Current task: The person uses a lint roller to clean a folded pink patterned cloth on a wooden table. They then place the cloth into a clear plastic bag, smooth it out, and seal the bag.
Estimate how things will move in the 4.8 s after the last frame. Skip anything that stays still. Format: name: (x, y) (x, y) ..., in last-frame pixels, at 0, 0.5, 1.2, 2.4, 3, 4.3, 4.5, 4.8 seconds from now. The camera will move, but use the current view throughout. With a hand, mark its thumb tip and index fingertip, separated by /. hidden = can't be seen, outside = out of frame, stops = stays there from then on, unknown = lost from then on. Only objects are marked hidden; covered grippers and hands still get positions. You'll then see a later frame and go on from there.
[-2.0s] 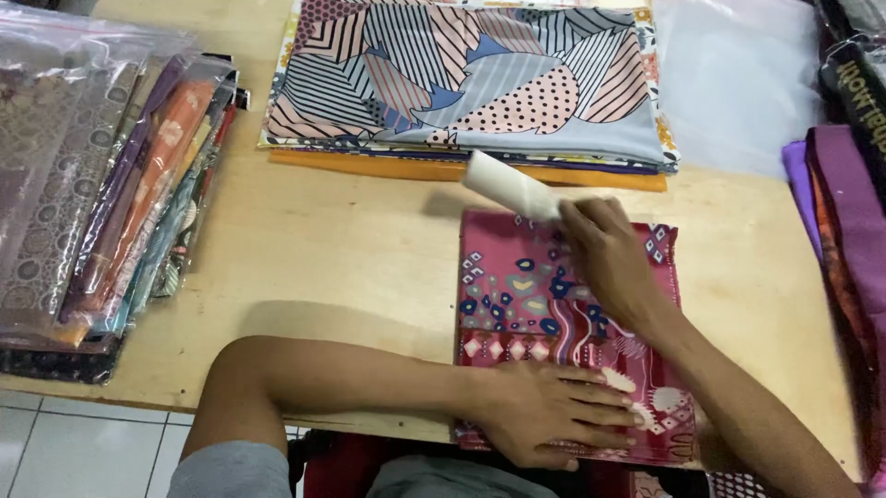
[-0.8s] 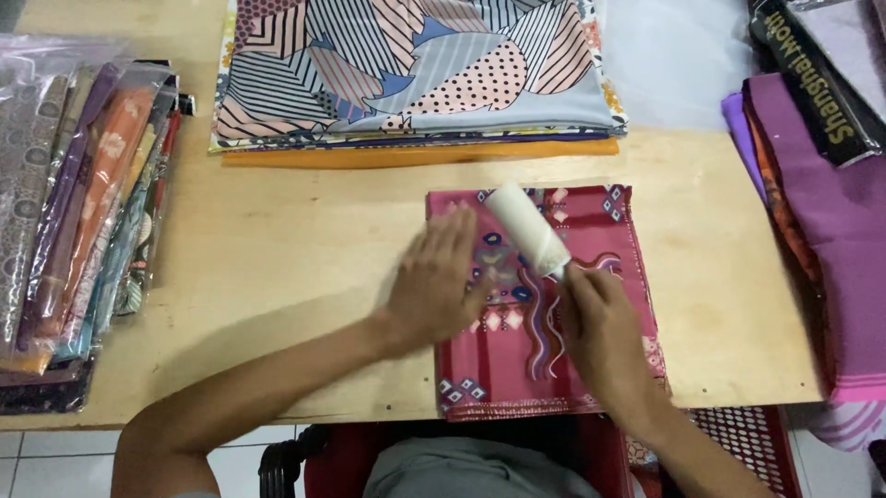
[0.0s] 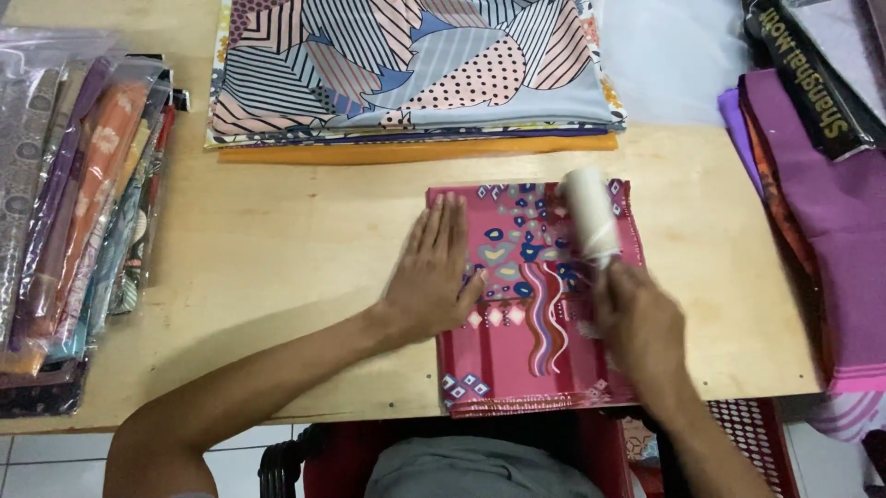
white lint roller: (595, 228) (568, 258) (551, 330) (641, 332) (663, 321) (747, 183) (774, 182) (774, 182)
left hand: (483, 277)/(463, 204) (508, 325)/(488, 247) (514, 373)/(502, 275) (519, 392)/(517, 282) (520, 386)/(514, 275) (543, 292)/(564, 243) (468, 254)/(448, 189) (461, 320)/(425, 239)
right hand: (598, 279)/(607, 284) (572, 310)/(583, 313) (559, 382)/(571, 380) (642, 393)/(662, 370) (663, 385)/(677, 369) (730, 238)/(783, 210) (599, 338)/(605, 286) (492, 431)/(493, 362)

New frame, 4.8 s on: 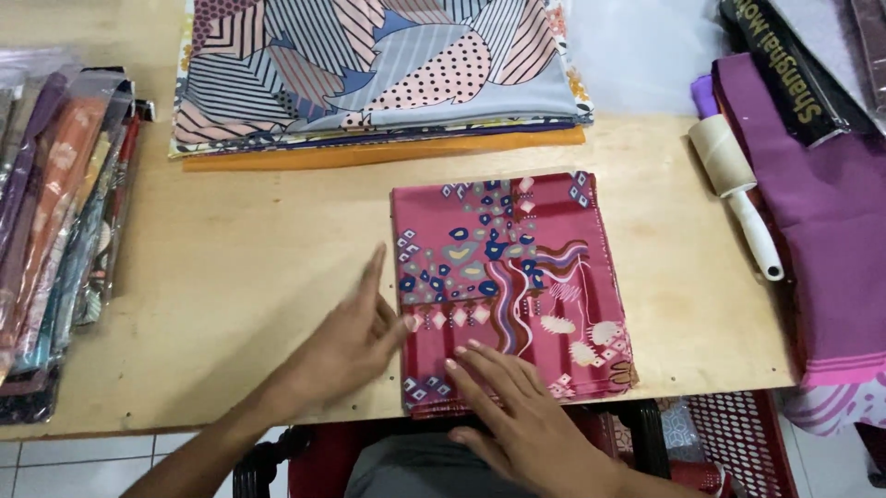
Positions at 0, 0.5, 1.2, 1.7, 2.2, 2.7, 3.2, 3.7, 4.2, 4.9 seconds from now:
white lint roller: (731, 174) (731, 174) (731, 174) (731, 174) (731, 174) (731, 174) (731, 174) (731, 174) (735, 169) (494, 353)
folded pink patterned cloth: (509, 290) (509, 290) (509, 291) (513, 270) (554, 304) (521, 286) stops
left hand: (416, 323)/(382, 243) (415, 414)/(443, 362) (437, 402)/(448, 375) (439, 329)/(445, 316) (392, 177)/(383, 163) (488, 275)/(488, 219) (486, 259)/(459, 199) (508, 316)/(501, 245) (624, 364)/(637, 298) (470, 380)/(457, 267)
right hand: (449, 433)/(446, 365) (445, 410)/(447, 357) (433, 430)/(449, 354) (653, 337)/(641, 298) (733, 161)/(725, 160) (494, 266)/(488, 219) (542, 234)/(544, 186) (573, 288)/(567, 241) (727, 207)/(747, 207) (513, 419)/(524, 380)

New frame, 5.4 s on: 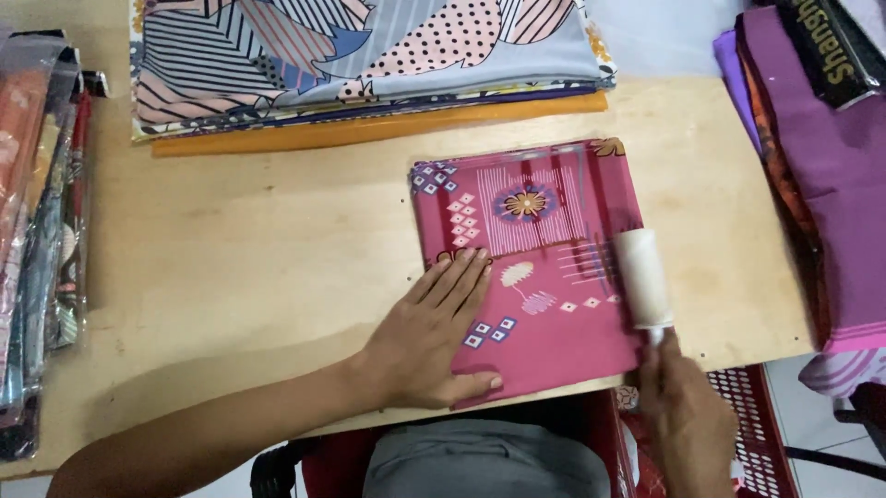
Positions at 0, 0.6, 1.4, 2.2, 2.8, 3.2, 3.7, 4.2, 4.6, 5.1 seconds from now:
white lint roller: (647, 295) (632, 309) (650, 298) (735, 281) (689, 249) (692, 241) (710, 254) (630, 254) (632, 144) (618, 272)
left hand: (506, 381)/(492, 270) (504, 394)/(490, 270) (506, 407)/(495, 271) (603, 408)/(626, 322) (583, 403)/(626, 358) (506, 416)/(538, 360) (578, 416)/(588, 370) (637, 377)/(686, 352) (639, 386)/(684, 356) (638, 393)/(680, 361)
right hand: (646, 358)/(665, 330) (631, 372)/(645, 351) (663, 363)/(673, 328) (752, 338)/(754, 323) (709, 295)/(712, 276) (712, 290)/(718, 271) (738, 298)/(738, 275) (679, 281)/(662, 245) (677, 168)/(659, 153) (670, 305)/(650, 263)

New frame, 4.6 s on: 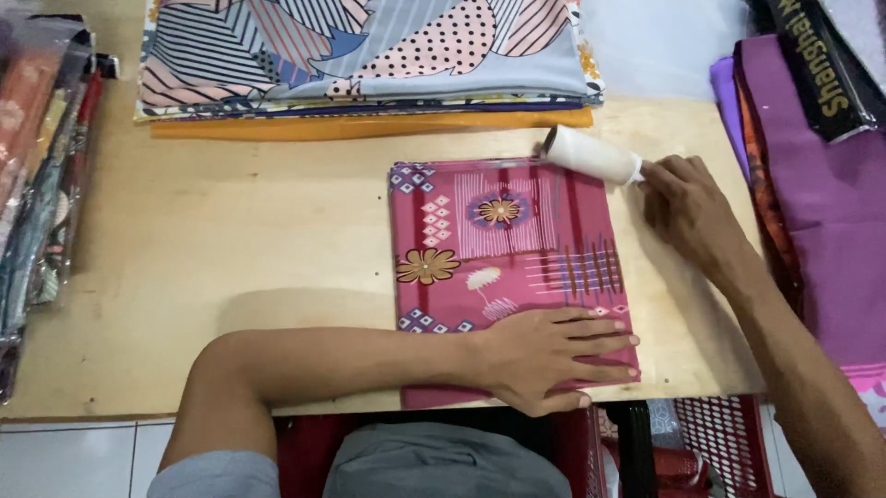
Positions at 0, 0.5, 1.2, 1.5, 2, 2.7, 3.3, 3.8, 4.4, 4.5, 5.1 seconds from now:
white lint roller: (605, 162) (582, 290) (570, 215) (522, 280) (529, 149) (445, 230) (496, 163) (508, 255) (484, 276) (488, 275) (604, 240)
left hand: (587, 403)/(635, 377) (586, 409)/(632, 382) (569, 414)/(622, 379) (535, 404)/(588, 371) (536, 410)/(589, 377) (507, 393)/(558, 374) (473, 308)/(488, 263) (458, 294)/(424, 208) (468, 315)/(444, 229) (468, 318)/(438, 223) (514, 354)/(532, 288)
right hand: (652, 190)/(636, 174) (635, 327)/(617, 281) (611, 260)/(616, 229) (572, 313)/(559, 271) (579, 177)/(564, 155) (500, 239)/(479, 214) (522, 228)/(522, 201) (512, 323)/(523, 294) (494, 340)/(503, 323) (495, 339)/(508, 324) (638, 295)/(638, 269)

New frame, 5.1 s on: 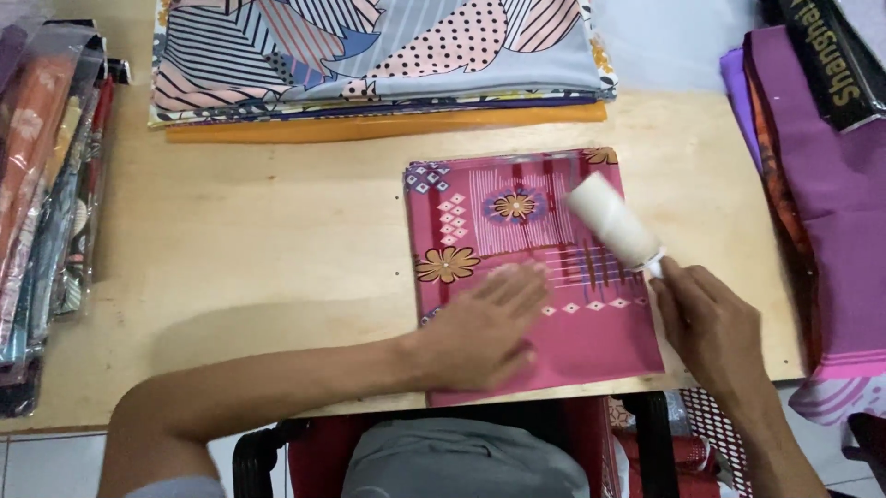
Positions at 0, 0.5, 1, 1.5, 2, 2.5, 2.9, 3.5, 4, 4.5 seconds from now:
white lint roller: (624, 234) (605, 212) (601, 195) (549, 213) (575, 193) (597, 193) (636, 183) (646, 171) (554, 263) (596, 141)
left hand: (541, 349)/(556, 283) (600, 375)/(647, 355) (585, 381)/(631, 352) (555, 379)/(604, 365) (555, 383)/(604, 368) (557, 379)/(606, 365) (558, 379)/(608, 356) (591, 365)/(637, 343) (557, 375)/(598, 344) (556, 378)/(598, 344)
right hand: (660, 288)/(659, 261) (655, 252)/(645, 210) (648, 245)/(646, 206) (601, 241)/(589, 213) (620, 238)/(620, 197) (646, 239)/(635, 204) (673, 226)/(671, 202) (672, 212)/(673, 195) (609, 313)/(593, 265) (641, 181)/(628, 164)

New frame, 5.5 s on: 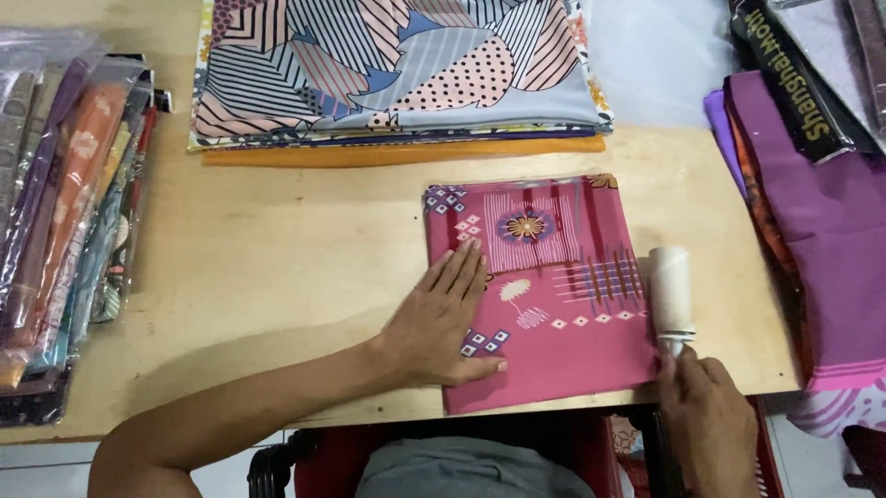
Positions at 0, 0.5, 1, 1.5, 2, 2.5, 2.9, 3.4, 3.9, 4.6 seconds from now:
white lint roller: (673, 307) (594, 330) (585, 354) (714, 305) (776, 253) stops
folded pink patterned cloth: (539, 289) (539, 289) (539, 289) (539, 289) (539, 289) (539, 289) (539, 289) (544, 284) (540, 290) (773, 105)
left hand: (509, 365)/(488, 259) (512, 385)/(503, 278) (513, 391)/(510, 280) (513, 400)/(521, 288) (471, 324)/(439, 262) (478, 345)/(427, 269) (496, 382)/(509, 365) (494, 365)/(509, 371) (498, 379)/(495, 356) (655, 91)/(699, 50)
right hand: (664, 369)/(680, 364) (592, 388)/(603, 371) (592, 419)/(597, 394) (692, 354)/(713, 370) (677, 307)/(708, 276) (613, 306)/(645, 289) (630, 323)/(653, 308) (584, 379)/(571, 329) (672, 391)/(653, 325) outside

